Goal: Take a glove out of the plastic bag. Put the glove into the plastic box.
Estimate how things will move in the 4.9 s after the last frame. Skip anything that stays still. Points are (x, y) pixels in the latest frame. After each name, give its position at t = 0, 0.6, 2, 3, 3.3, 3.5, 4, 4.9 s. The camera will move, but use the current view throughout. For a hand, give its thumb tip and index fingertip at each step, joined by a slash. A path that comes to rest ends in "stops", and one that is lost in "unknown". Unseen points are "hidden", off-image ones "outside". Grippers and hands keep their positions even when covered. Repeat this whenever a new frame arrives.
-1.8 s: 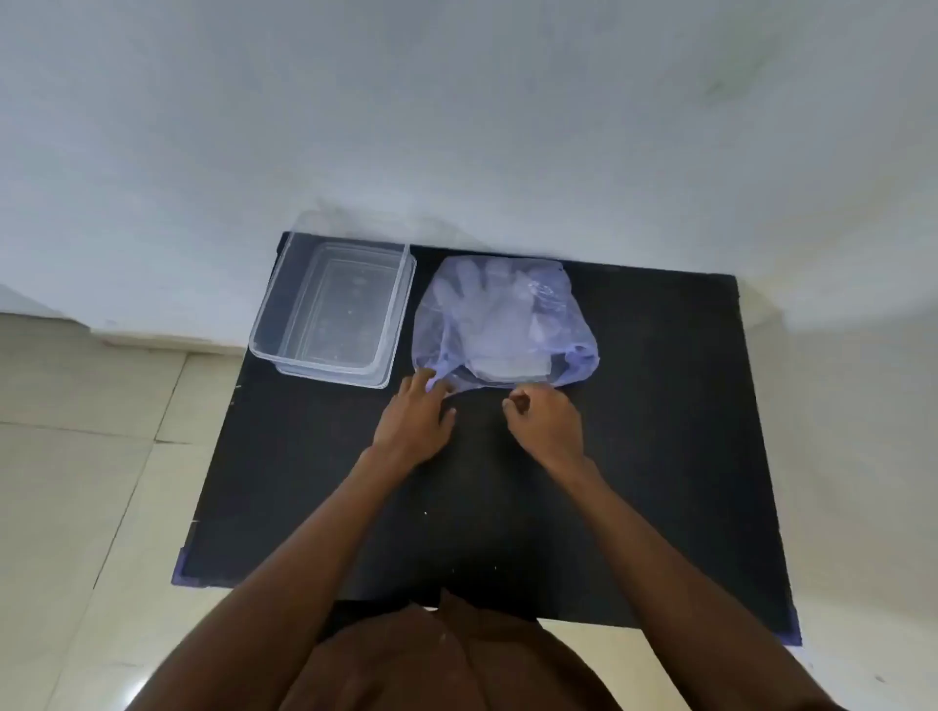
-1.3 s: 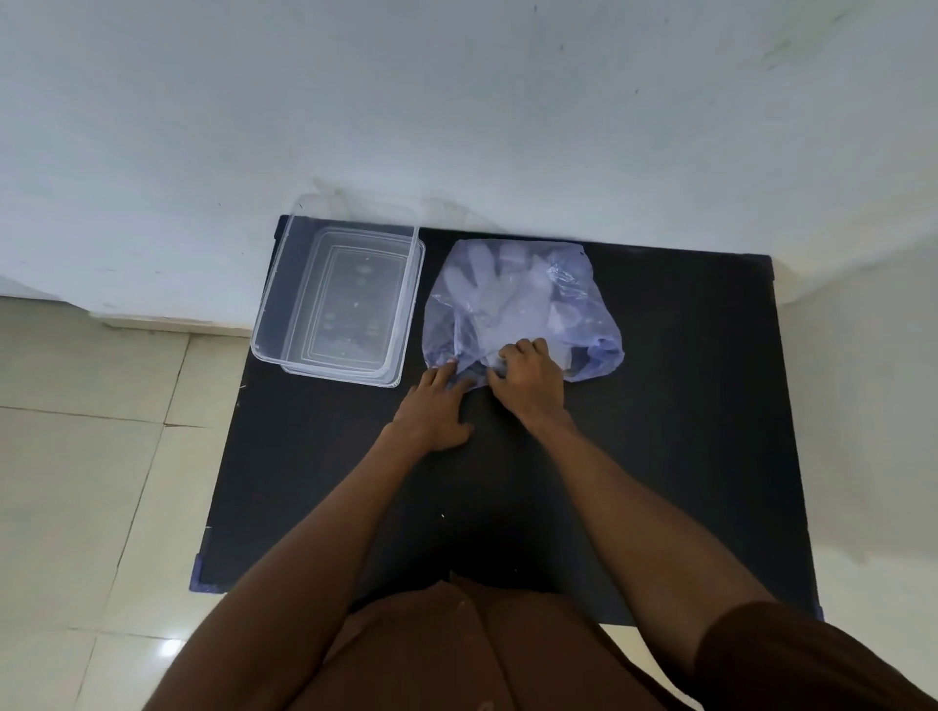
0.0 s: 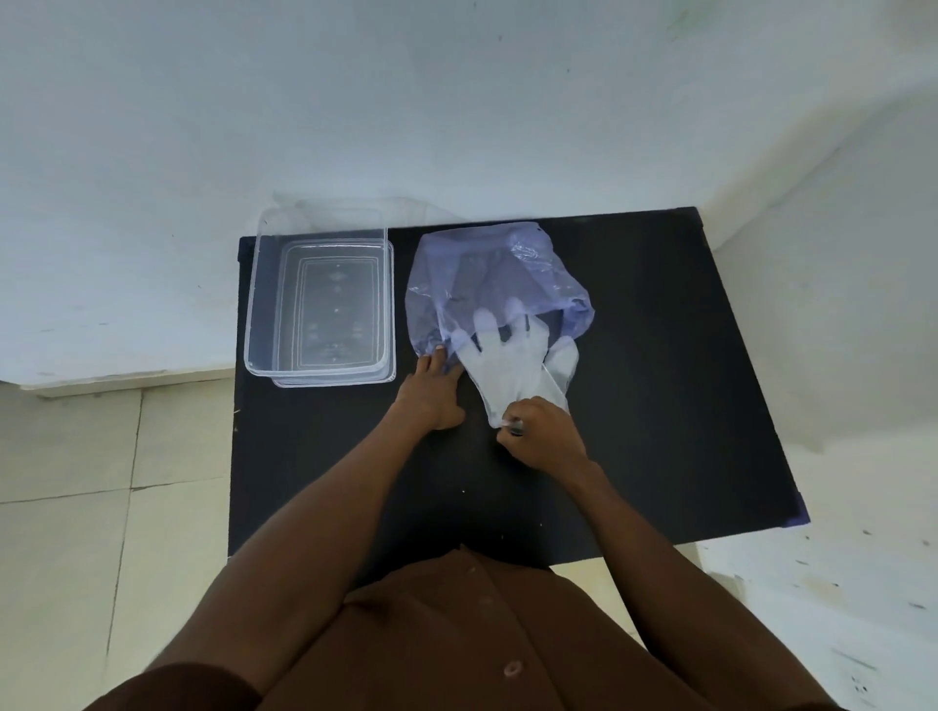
clear disposable glove: (517, 371) (532, 404) (540, 439) (545, 435) (549, 431) (564, 425) (610, 384) (543, 428)
clear disposable glove: hidden hidden hidden (524, 476) (526, 471) (528, 457) (531, 442) (535, 480)
left hand: (458, 413)/(461, 357) (456, 408)/(462, 362) (479, 494)/(490, 470) (503, 488)/(490, 451) (508, 501)/(487, 446) (509, 501)/(488, 446) (508, 469)/(491, 438) (531, 426)/(536, 413)
right hand: (510, 431)/(522, 437) (515, 463)/(521, 466) (530, 483)/(527, 485) (572, 449)/(571, 449) (585, 436)/(583, 436) (605, 407)/(602, 405) (645, 355)/(647, 354) (588, 422)/(599, 405)

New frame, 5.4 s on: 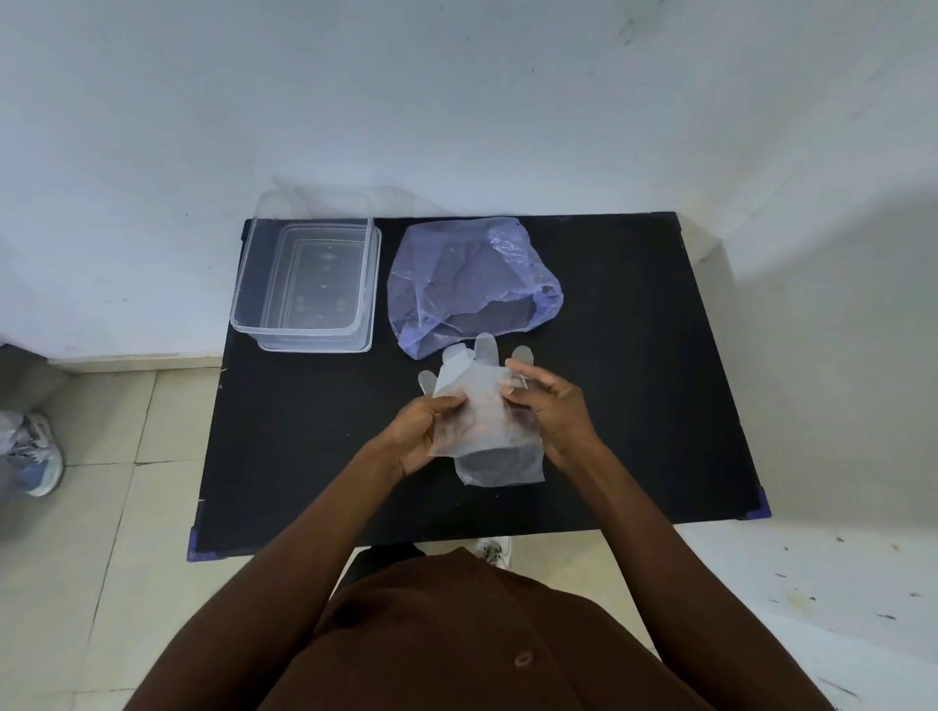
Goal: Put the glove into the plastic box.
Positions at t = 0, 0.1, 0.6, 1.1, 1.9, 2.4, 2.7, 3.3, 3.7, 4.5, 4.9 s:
clear disposable glove: (481, 402) (478, 405) (469, 403) (386, 328) (306, 263) (306, 260) (313, 279) (316, 281) (311, 280) (318, 286) (317, 287)
left hand: (467, 402)/(476, 404) (452, 399)/(463, 403) (444, 387)/(412, 351) (355, 327)/(357, 288) (278, 278)/(271, 229) (278, 260)/(268, 226) (290, 288)/(290, 262) (294, 289)/(299, 278) (287, 292)/(289, 265) (291, 310)/(305, 291) (295, 310)/(306, 298)
right hand: (501, 391)/(505, 365) (498, 392)/(498, 363) (492, 383)/(487, 356) (396, 305)/(406, 284) (321, 261)/(334, 229) (315, 262)/(332, 224) (321, 288)/(339, 258) (313, 298)/(333, 282) (321, 274)/(329, 238) (320, 292)/(333, 272) (310, 283)/(322, 256)

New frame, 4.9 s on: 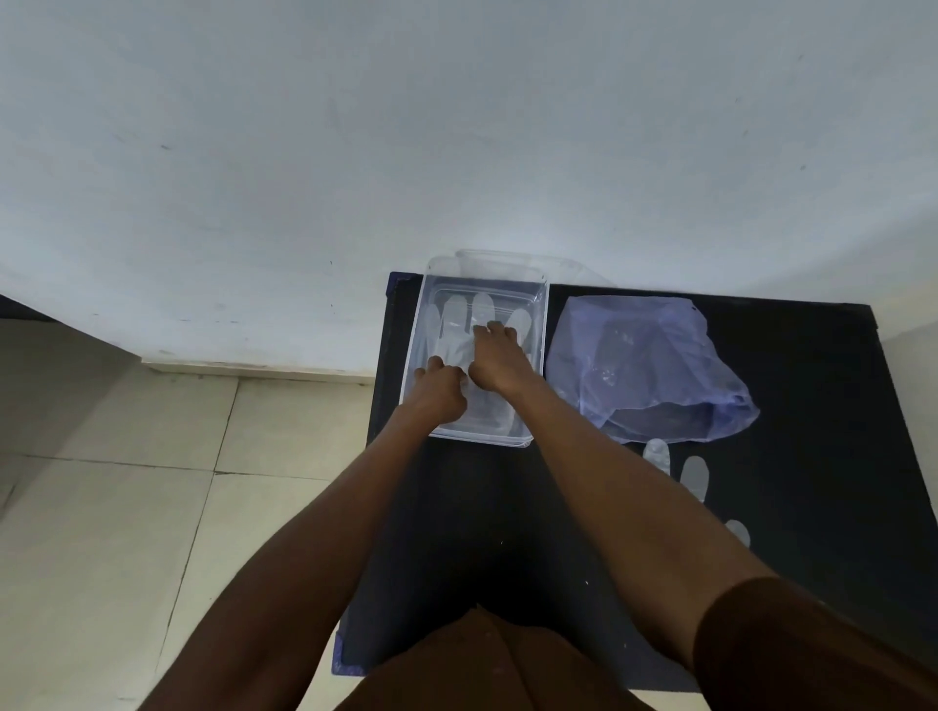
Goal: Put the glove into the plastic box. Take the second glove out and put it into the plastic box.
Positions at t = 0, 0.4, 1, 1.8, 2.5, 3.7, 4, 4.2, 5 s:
clear disposable glove: (692, 491) (692, 491) (692, 491) (667, 549) (683, 552) (647, 547) (614, 486) (578, 438) (477, 342)
left hand: (453, 394)/(459, 375) (454, 390)/(462, 366) (587, 450)/(590, 436) (644, 606)/(637, 594) (673, 594)/(658, 570) (643, 561)/(635, 499) (602, 490)/(601, 444) (561, 430)/(556, 394) (457, 371)/(450, 319)
right hand: (471, 365)/(481, 331) (493, 349)/(484, 320) (649, 452)/(645, 455) (721, 610)/(735, 596) (736, 580)/(729, 543) (673, 551)/(667, 515) (653, 488)/(650, 457) (618, 443)/(616, 407) (511, 365)/(509, 323)

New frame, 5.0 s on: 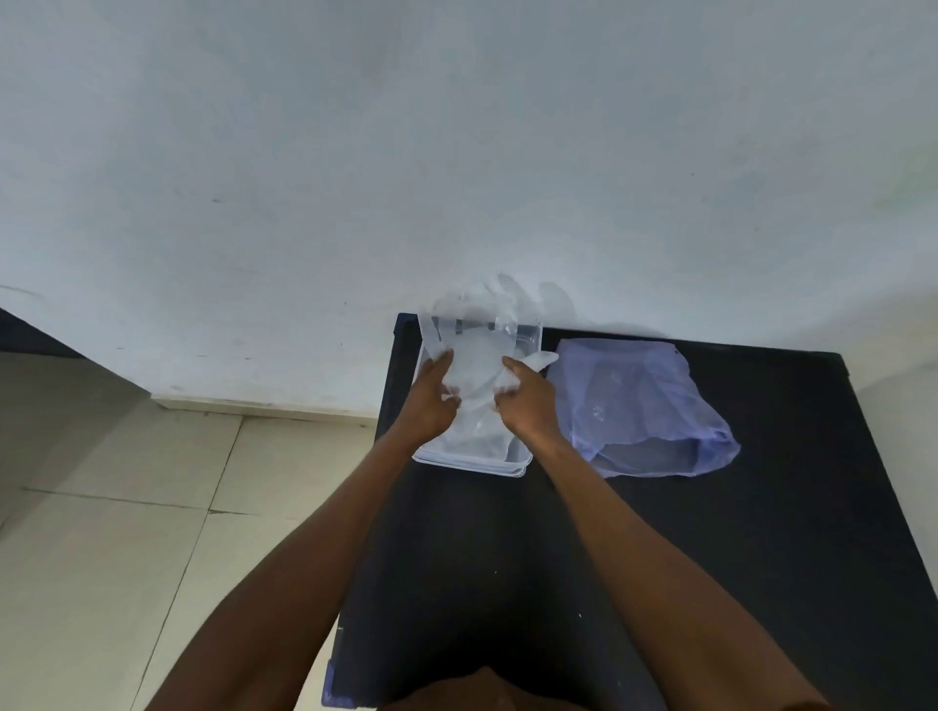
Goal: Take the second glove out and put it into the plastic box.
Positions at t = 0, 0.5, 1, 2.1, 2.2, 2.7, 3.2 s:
left hand: (457, 400)/(452, 353) (471, 415)/(451, 370) (479, 413)/(448, 372) (457, 425)/(462, 407) (457, 424)/(460, 407) (455, 418)/(456, 398) (461, 409)/(457, 383)
right hand: (506, 395)/(505, 357) (485, 412)/(499, 385) (482, 418)/(499, 395) (488, 424)/(497, 410) (490, 420)/(497, 406) (478, 410)/(479, 380) (480, 405)/(473, 372)

